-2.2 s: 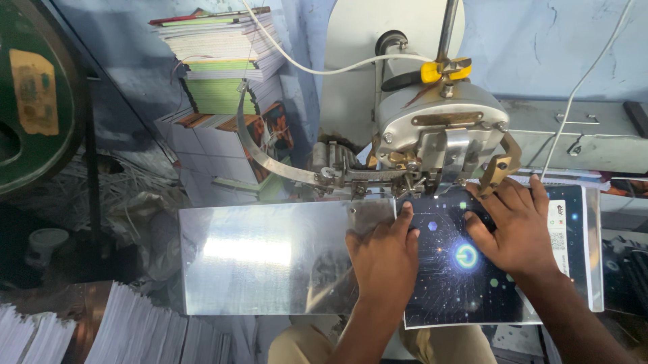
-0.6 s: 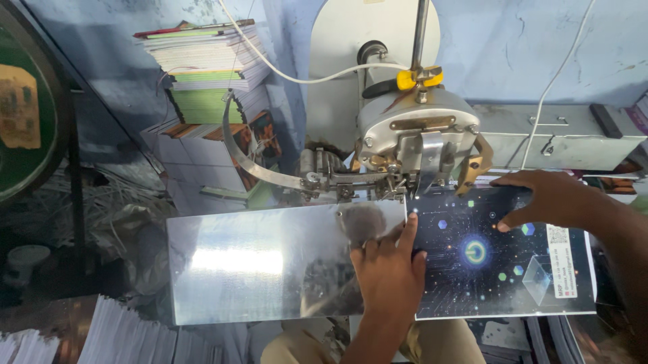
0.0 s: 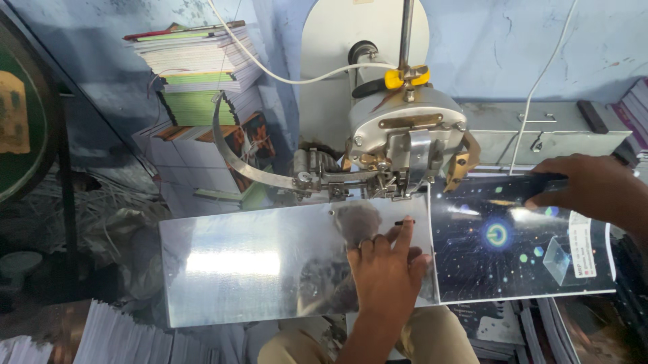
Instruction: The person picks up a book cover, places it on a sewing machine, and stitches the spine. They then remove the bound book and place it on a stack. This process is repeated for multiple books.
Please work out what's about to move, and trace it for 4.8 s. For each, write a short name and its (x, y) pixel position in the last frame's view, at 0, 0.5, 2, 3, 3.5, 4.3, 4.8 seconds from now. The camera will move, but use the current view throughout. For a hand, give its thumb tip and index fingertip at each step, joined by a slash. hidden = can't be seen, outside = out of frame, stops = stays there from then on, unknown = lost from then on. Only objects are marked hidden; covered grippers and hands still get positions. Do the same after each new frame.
dark blue and white notebook: (519, 239) (552, 216) (597, 174) (588, 222) (576, 220) (585, 221) outside
left hand: (424, 260)/(406, 222) (417, 263)/(405, 219) (556, 230)/(533, 218) (501, 221)/(508, 222) (497, 220)/(504, 221) (495, 224)/(491, 235) (485, 230)/(489, 236)
right hand: (533, 207)/(541, 188) (580, 194)/(595, 184) (594, 215)/(592, 201) (514, 269)/(524, 232) (559, 276)/(605, 262) (584, 286)/(577, 267) outside

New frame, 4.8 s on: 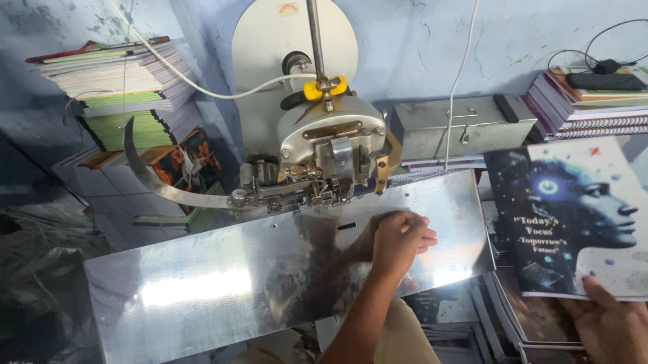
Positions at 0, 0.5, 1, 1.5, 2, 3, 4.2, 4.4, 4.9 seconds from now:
dark blue and white notebook: (572, 217) (520, 275) (478, 308) (450, 305) (450, 305) hidden hidden hidden hidden
left hand: (424, 220)/(428, 226) (426, 223)/(430, 227) (426, 225)/(431, 225) (426, 226)/(429, 227) (423, 228)/(428, 225) (358, 247)/(363, 248) (250, 264)/(213, 250) (239, 265)/(194, 247) (210, 274)/(196, 249)
right hand: (590, 283)/(593, 262) (523, 309)/(524, 301) (478, 311)/(492, 285) (537, 249)/(515, 268) (506, 189)/(498, 185) (382, 210)/(409, 177) (323, 259)/(317, 233) (300, 262)/(290, 236) (257, 258)/(242, 230)

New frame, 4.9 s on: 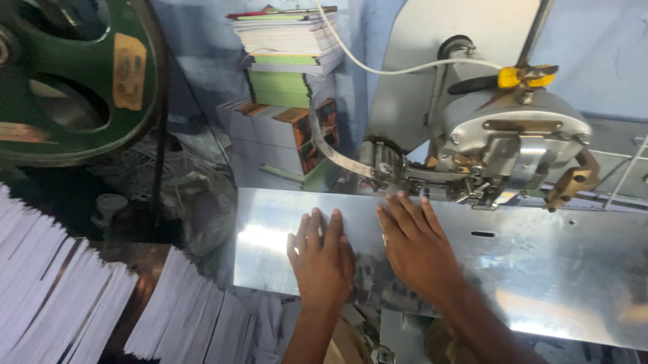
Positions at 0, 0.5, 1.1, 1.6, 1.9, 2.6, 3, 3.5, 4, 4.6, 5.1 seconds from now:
left hand: (342, 239)/(335, 212) (337, 242)/(331, 215) (243, 212)/(228, 181) (35, 155)/outside outside outside outside outside outside outside outside
right hand: (388, 238)/(381, 207) (358, 224)/(353, 194) (359, 223)/(358, 193) (362, 225)/(361, 194) (363, 224)/(364, 194) (365, 226)/(367, 195) (365, 224)/(365, 192) (355, 224)/(357, 201) (214, 233)/(210, 224) outside outside

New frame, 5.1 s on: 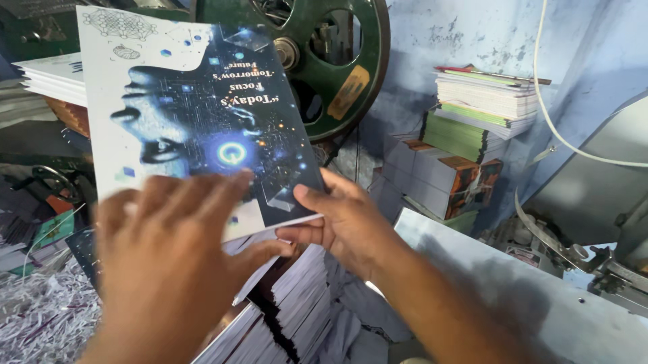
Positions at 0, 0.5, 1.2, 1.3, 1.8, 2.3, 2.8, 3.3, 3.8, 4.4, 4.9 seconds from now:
dark blue and white notebook: (192, 126) (261, 149) (330, 189) (342, 192) (400, 232) (438, 266) (472, 291) (528, 305) (551, 318) (558, 321) (552, 321)
left hand: (285, 243)/(240, 172) (168, 151)/(113, 132) (268, 184)/(266, 172) (282, 185)/(282, 172) (356, 211)/(364, 196) (408, 239)/(417, 225) (455, 254)/(466, 245) (509, 272)/(523, 260) (535, 269)/(562, 244) (549, 274)/(582, 255) (546, 280)/(555, 256)
right hand: (299, 185)/(288, 175) (329, 214)/(315, 191) (368, 272)/(361, 248) (375, 276)/(370, 253) (437, 268)/(433, 245) (495, 293)/(482, 280) (549, 338)/(533, 323) outside/(563, 345) outside outside outside

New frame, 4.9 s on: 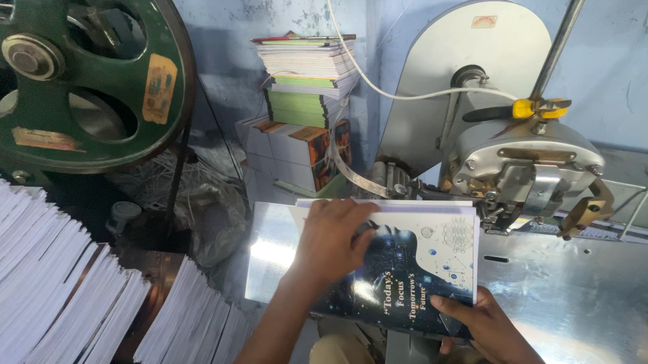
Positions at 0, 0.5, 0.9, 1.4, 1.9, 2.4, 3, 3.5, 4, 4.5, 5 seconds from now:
dark blue and white notebook: (387, 268) (388, 266) (389, 263) (390, 269) (388, 279) (376, 276) (353, 282) (346, 282) (340, 277) (312, 265) (266, 251)
left hand: (372, 234)/(373, 210) (318, 225)/(305, 204) (311, 271)/(317, 252) (321, 284)/(326, 266) (318, 287)/(324, 269) (282, 276)/(299, 269) (251, 300)/(260, 288) (234, 323)/(246, 295) (236, 314)/(242, 290) (209, 298)/(217, 278) (170, 283)/(177, 269)
right hand: (434, 296)/(432, 291) (437, 299)/(432, 293) (443, 300)/(434, 287) (441, 294)/(438, 285) (465, 312)/(460, 286) (458, 312)/(450, 298) (460, 306)/(449, 303) (446, 349)/(445, 298) (456, 281)/(435, 294) (455, 282)/(437, 284) (383, 287)/(366, 255)

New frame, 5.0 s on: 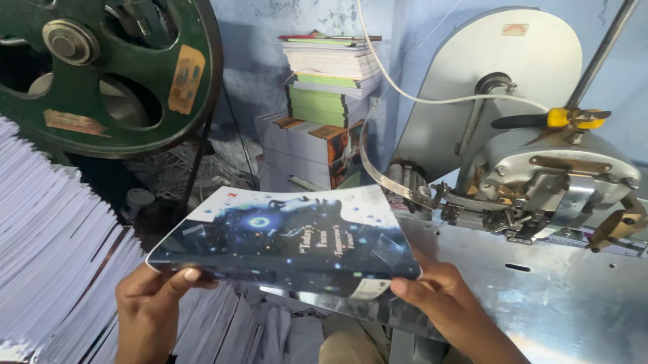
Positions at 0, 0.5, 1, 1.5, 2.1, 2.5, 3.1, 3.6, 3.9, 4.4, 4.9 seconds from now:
dark blue and white notebook: (289, 245) (289, 239) (294, 244) (317, 255) (343, 267) (372, 275) (410, 284) (431, 289) (439, 286) (451, 287) (454, 287)
left hand: (194, 269)/(200, 256) (211, 230)/(219, 218) (229, 212)/(237, 207) (267, 206)/(269, 203) (297, 212)/(280, 195) (321, 222)/(304, 202) (355, 227)/(342, 208) (373, 231)/(359, 212) (380, 232)/(367, 212) (391, 234)/(377, 214) (393, 235)/(379, 214)
right hand: (403, 288)/(385, 257) (376, 249)/(364, 229) (365, 229)/(355, 233) (378, 223)/(392, 242) (404, 234)/(427, 259) (438, 240)/(461, 268) (482, 250)/(502, 282) (504, 256)/(518, 280) (516, 264)/(553, 249) (531, 266)/(544, 237) (532, 264)/(545, 237)

